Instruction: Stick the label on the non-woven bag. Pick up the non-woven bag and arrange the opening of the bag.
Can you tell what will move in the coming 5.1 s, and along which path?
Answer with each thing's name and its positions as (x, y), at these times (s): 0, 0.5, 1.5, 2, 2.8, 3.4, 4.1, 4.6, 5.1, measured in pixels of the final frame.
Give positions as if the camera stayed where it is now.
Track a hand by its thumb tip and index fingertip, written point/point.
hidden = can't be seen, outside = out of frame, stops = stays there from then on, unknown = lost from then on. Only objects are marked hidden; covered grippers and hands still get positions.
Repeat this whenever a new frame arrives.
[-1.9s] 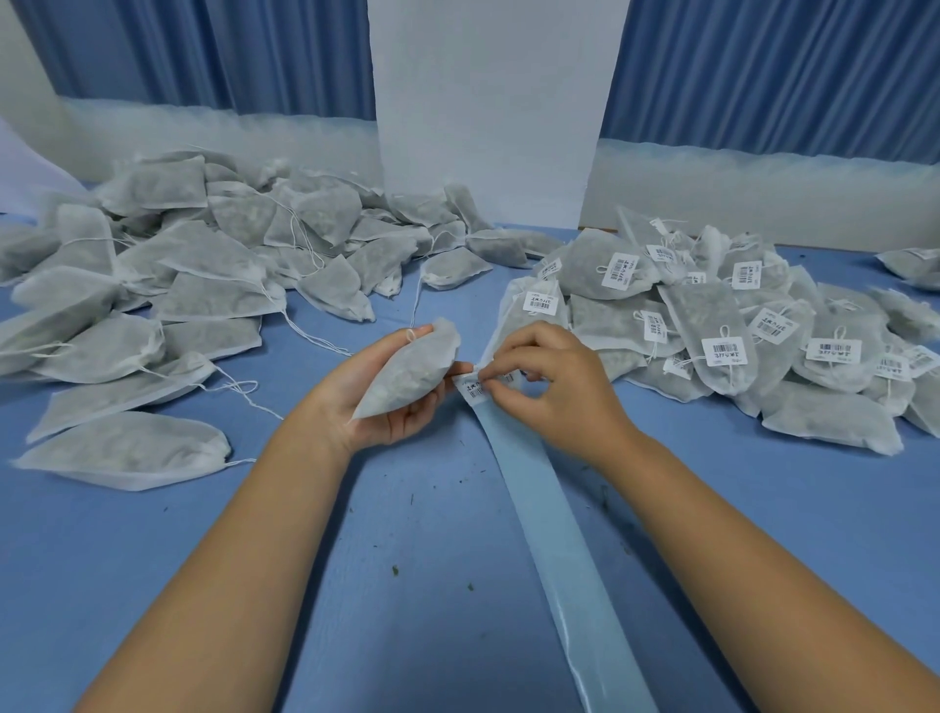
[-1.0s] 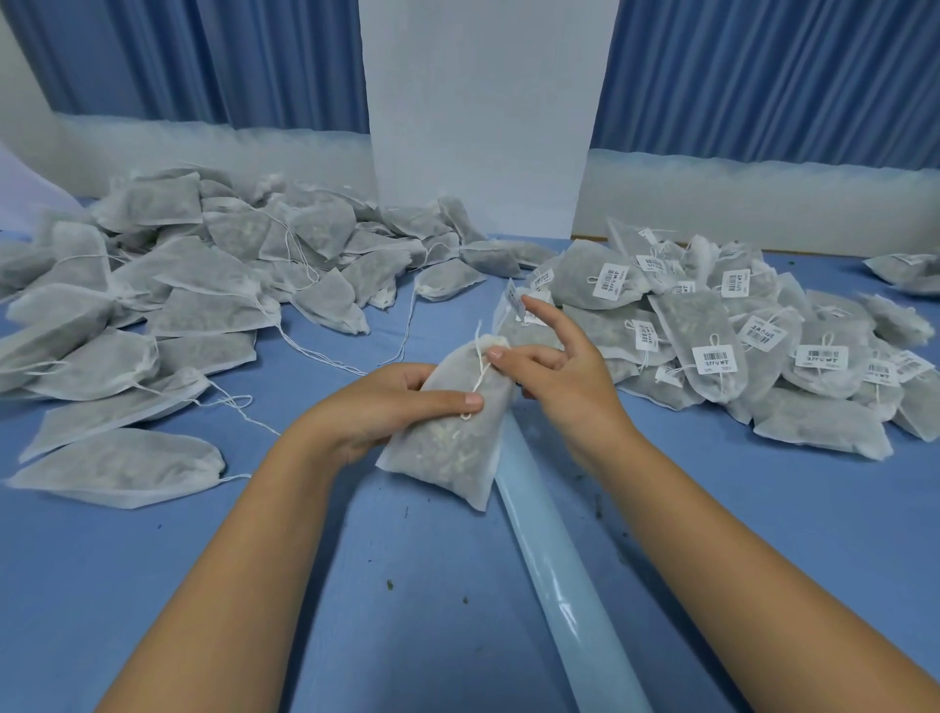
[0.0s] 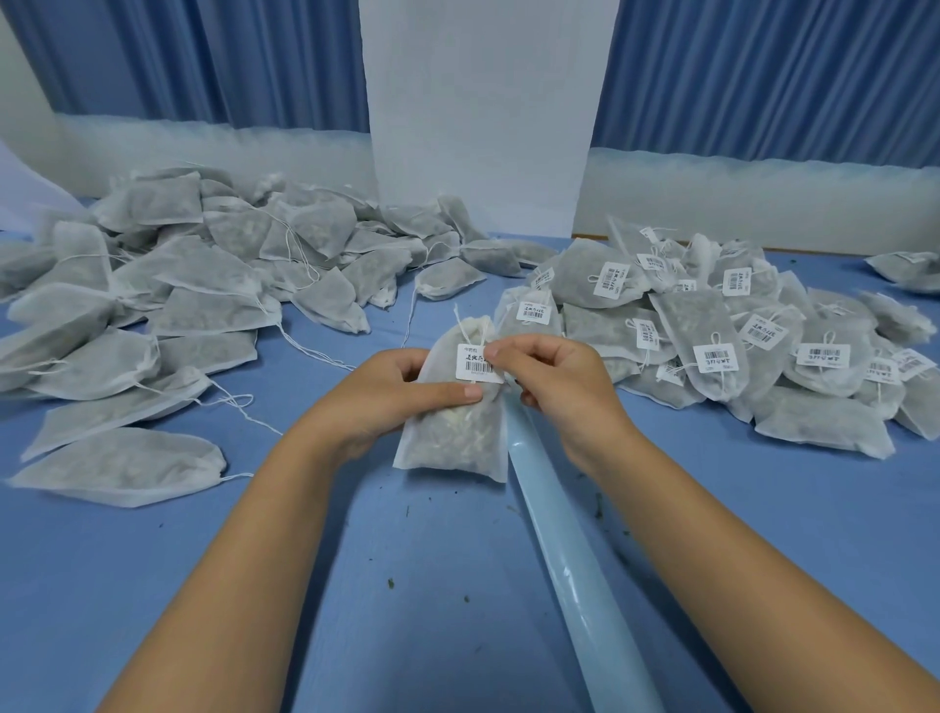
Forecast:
white non-woven drawstring bag: (457, 407) (460, 399) (458, 341) (478, 258) (512, 269) stops
white non-woven drawstring bag: (449, 278) (449, 278) (449, 278) (449, 278) (420, 267) (360, 307) (400, 393) (389, 431) (408, 460)
white barcode label: (479, 363) (479, 359) (457, 297) (485, 243) (527, 257) stops
left hand: (481, 392)/(484, 374) (463, 361)/(477, 369) (420, 304)/(449, 329) (392, 333)/(408, 341) (357, 346)/(370, 345) (365, 317)/(343, 284) (410, 311)/(425, 322) (455, 350)/(467, 360) (472, 375)/(482, 396)
right hand: (485, 349)/(485, 351) (476, 359)/(492, 329) (489, 343)/(508, 335) (484, 300)/(476, 293) (394, 323)/(410, 317) (372, 249)/(369, 258) (477, 278)/(480, 292) (468, 341)/(466, 346) (478, 369)/(477, 351)

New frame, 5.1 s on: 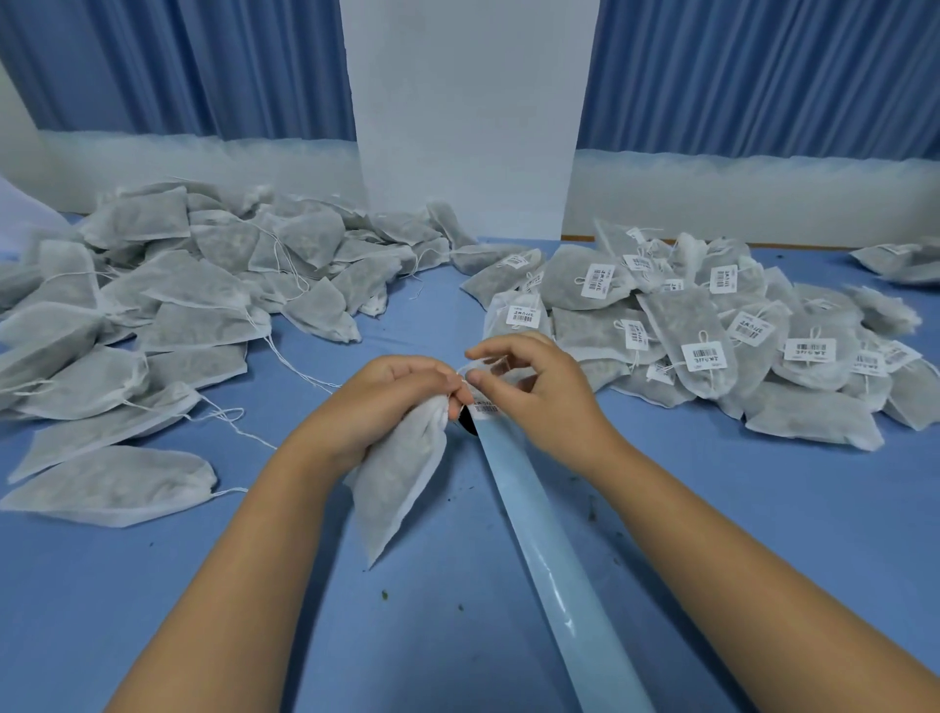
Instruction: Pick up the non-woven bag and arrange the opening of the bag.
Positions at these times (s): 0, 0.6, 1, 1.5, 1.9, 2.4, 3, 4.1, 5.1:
white non-woven drawstring bag: (397, 470) (403, 463) (403, 468) (400, 476) (399, 477) (399, 480) (396, 478) (404, 501) (438, 410)
left hand: (461, 382)/(472, 403) (450, 365)/(463, 387) (458, 374)/(466, 386) (470, 387)/(470, 402) (467, 384)/(468, 401) (463, 383)/(473, 407) (456, 380)/(465, 405) (487, 390)/(480, 419) (414, 319)/(421, 340)
right hand: (469, 375)/(466, 357) (459, 385)/(454, 393) (478, 385)/(479, 392) (468, 391)/(452, 388) (467, 390)/(466, 406) (478, 388)/(467, 391) (470, 389)/(458, 388) (514, 342)/(513, 350) (447, 383)/(448, 388)

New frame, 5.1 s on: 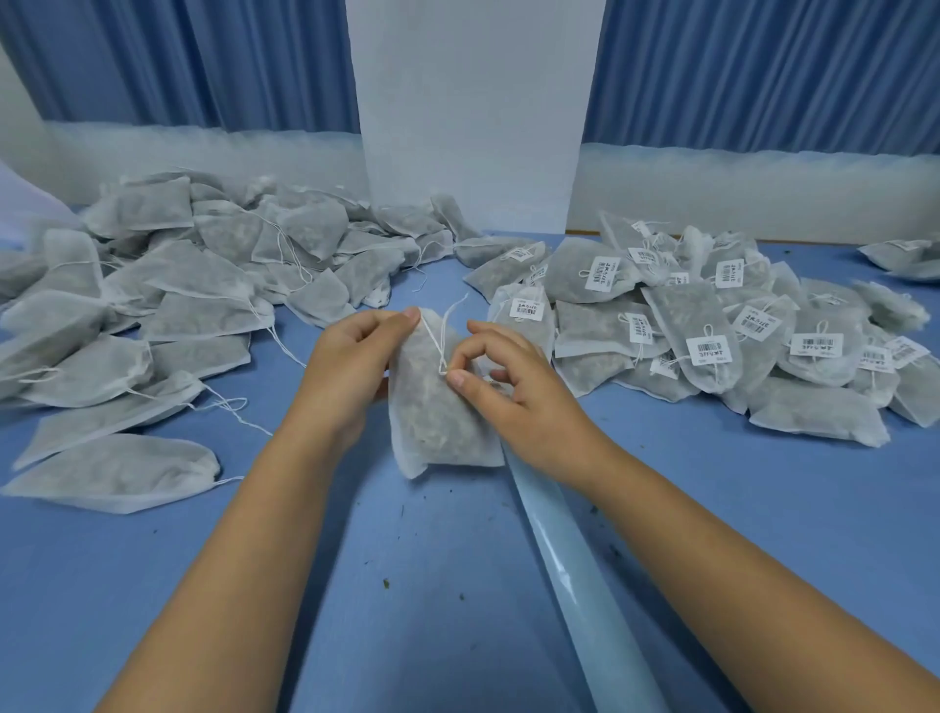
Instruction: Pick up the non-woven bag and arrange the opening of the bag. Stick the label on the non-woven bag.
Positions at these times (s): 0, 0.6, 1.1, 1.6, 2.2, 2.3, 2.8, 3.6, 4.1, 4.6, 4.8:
white non-woven drawstring bag: (439, 400) (457, 388) (411, 409) (423, 411) (450, 405) (447, 401) (433, 396) (431, 392) (435, 396) stops
label roll with blue backing strip: (536, 485) (536, 485) (517, 469) (517, 470) (505, 475) (507, 476) (506, 473) (504, 473) (508, 475) (519, 475) (519, 476)
white barcode label: hidden hidden (495, 426) (493, 419) (482, 415) (480, 415) (470, 412) (472, 403) (476, 410) (478, 401) (482, 400)
left hand: (416, 309)/(423, 331) (456, 342)/(460, 361) (426, 363)/(433, 382) (430, 366)/(443, 379) (436, 371)/(450, 372) (432, 370)/(452, 372) (428, 374)/(454, 380) (423, 364)/(442, 369) (431, 366)/(449, 370) (433, 367)/(458, 367) (428, 369)/(450, 370)
right hand: (448, 374)/(450, 378) (473, 359)/(469, 354) (485, 413)/(513, 415) (496, 412)/(512, 336) (490, 415)/(488, 392) (483, 410)/(485, 385) (481, 407)/(474, 375) (481, 393)/(479, 374) (483, 401)/(476, 374) (491, 384)/(480, 371) (495, 383)/(483, 373)

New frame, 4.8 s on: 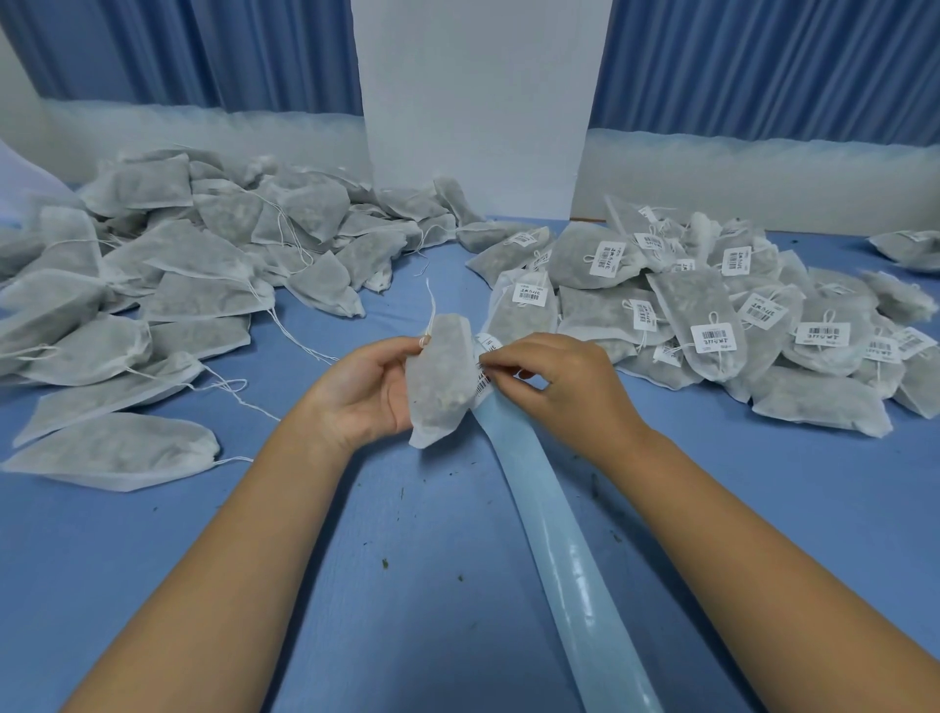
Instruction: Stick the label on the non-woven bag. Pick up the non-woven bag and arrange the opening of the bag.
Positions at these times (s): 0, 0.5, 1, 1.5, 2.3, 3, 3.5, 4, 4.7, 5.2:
white non-woven drawstring bag: (442, 379) (435, 377) (465, 393) (480, 388) (476, 408) (485, 388) (455, 344) (563, 248) (504, 276) (504, 276)
label roll with blue backing strip: (520, 459) (510, 459) (511, 485) stops
white barcode label: (483, 384) (491, 390) (509, 285) (520, 289) (481, 362) (484, 345) (438, 308) hidden hidden hidden
left hand: (429, 353)/(451, 354) (427, 352)/(451, 349) (456, 351)/(468, 365) (478, 369)/(483, 366) (488, 386)/(489, 379) (471, 338)/(493, 349) (423, 307)/(451, 344) (397, 313)/(437, 340) (313, 332)/(327, 326) (275, 339)/(271, 326)
right hand: (497, 367)/(485, 356) (507, 376)/(505, 381) (487, 348)/(502, 291) (500, 338)/(518, 291) (490, 354)/(497, 356) (493, 343)/(468, 344) (493, 357)/(511, 328) (541, 316)/(557, 270) (334, 324)/(315, 327) (254, 302)/(260, 301)

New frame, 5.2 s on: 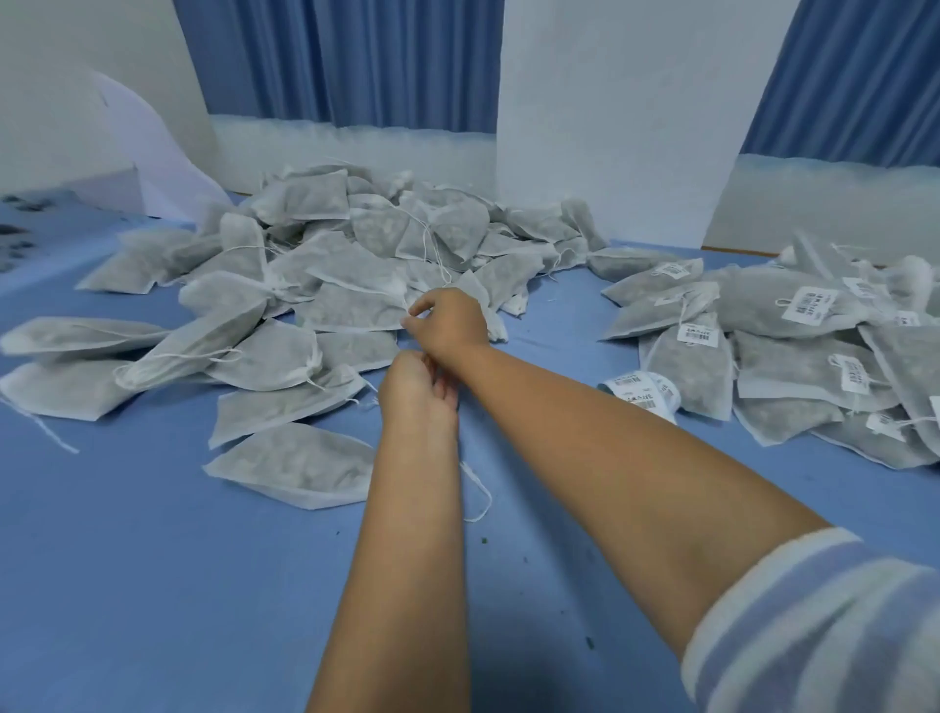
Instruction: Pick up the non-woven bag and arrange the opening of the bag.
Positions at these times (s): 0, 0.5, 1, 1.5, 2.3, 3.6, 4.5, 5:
white non-woven drawstring bag: (357, 271) (360, 273) (363, 268) (514, 300) (604, 444) (624, 464) stops
left hand: (435, 361)/(437, 348) (437, 363)/(437, 356) (425, 353)/(429, 343) (553, 315)/(558, 280) (658, 360)/(676, 355) (661, 401)/(701, 431) (651, 407)/(657, 424) (662, 404)/(690, 432)
right hand: (407, 319)/(411, 318) (408, 322)/(418, 322) (429, 282)/(418, 297) (539, 302)/(540, 318) (659, 408)/(644, 416) (670, 423)/(669, 423) (675, 423)/(670, 428) (676, 420)/(676, 417)

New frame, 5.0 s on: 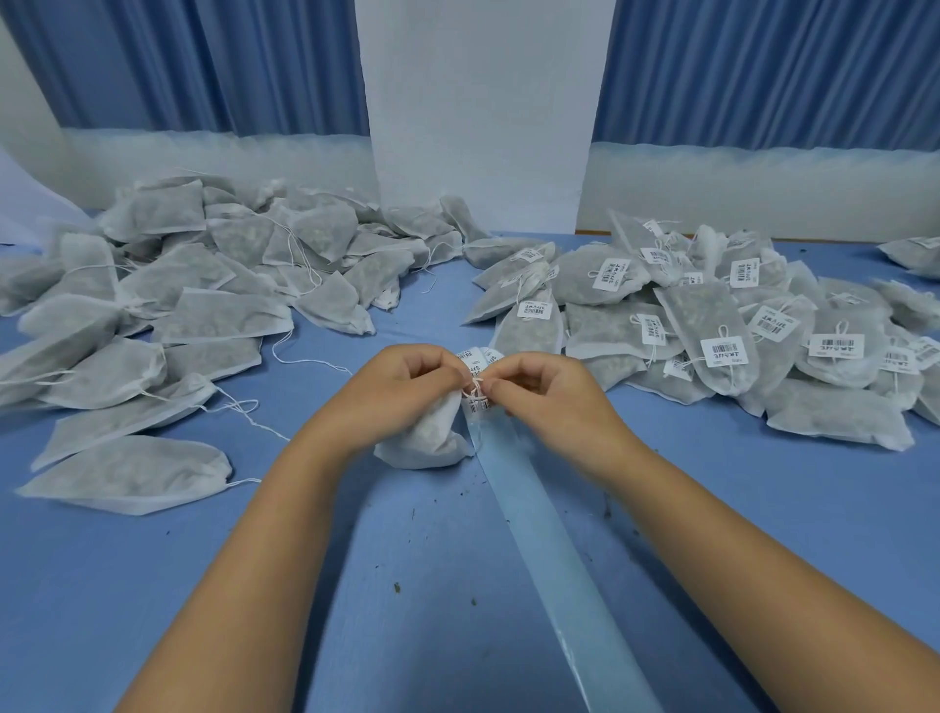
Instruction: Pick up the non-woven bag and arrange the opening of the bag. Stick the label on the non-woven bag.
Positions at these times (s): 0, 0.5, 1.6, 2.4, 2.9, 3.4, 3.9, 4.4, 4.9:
white non-woven drawstring bag: (426, 432) (426, 432) (436, 441) (427, 434) (426, 406) (449, 395) (446, 384) (415, 388) (410, 386)
left hand: (467, 372)/(479, 392) (463, 372)/(475, 394) (485, 389)/(482, 405) (485, 383)/(473, 399) (439, 331)/(432, 353) (430, 305)/(433, 328) (448, 353)/(444, 365) (431, 361)/(437, 370) (442, 366)/(460, 378)
right hand: (481, 384)/(473, 381) (485, 384)/(474, 381) (530, 343)/(527, 343) (541, 321)/(538, 325) (509, 336)/(509, 335) (464, 381)/(463, 384) (497, 364)/(496, 363) (487, 402)/(492, 383) (488, 400)/(484, 384)

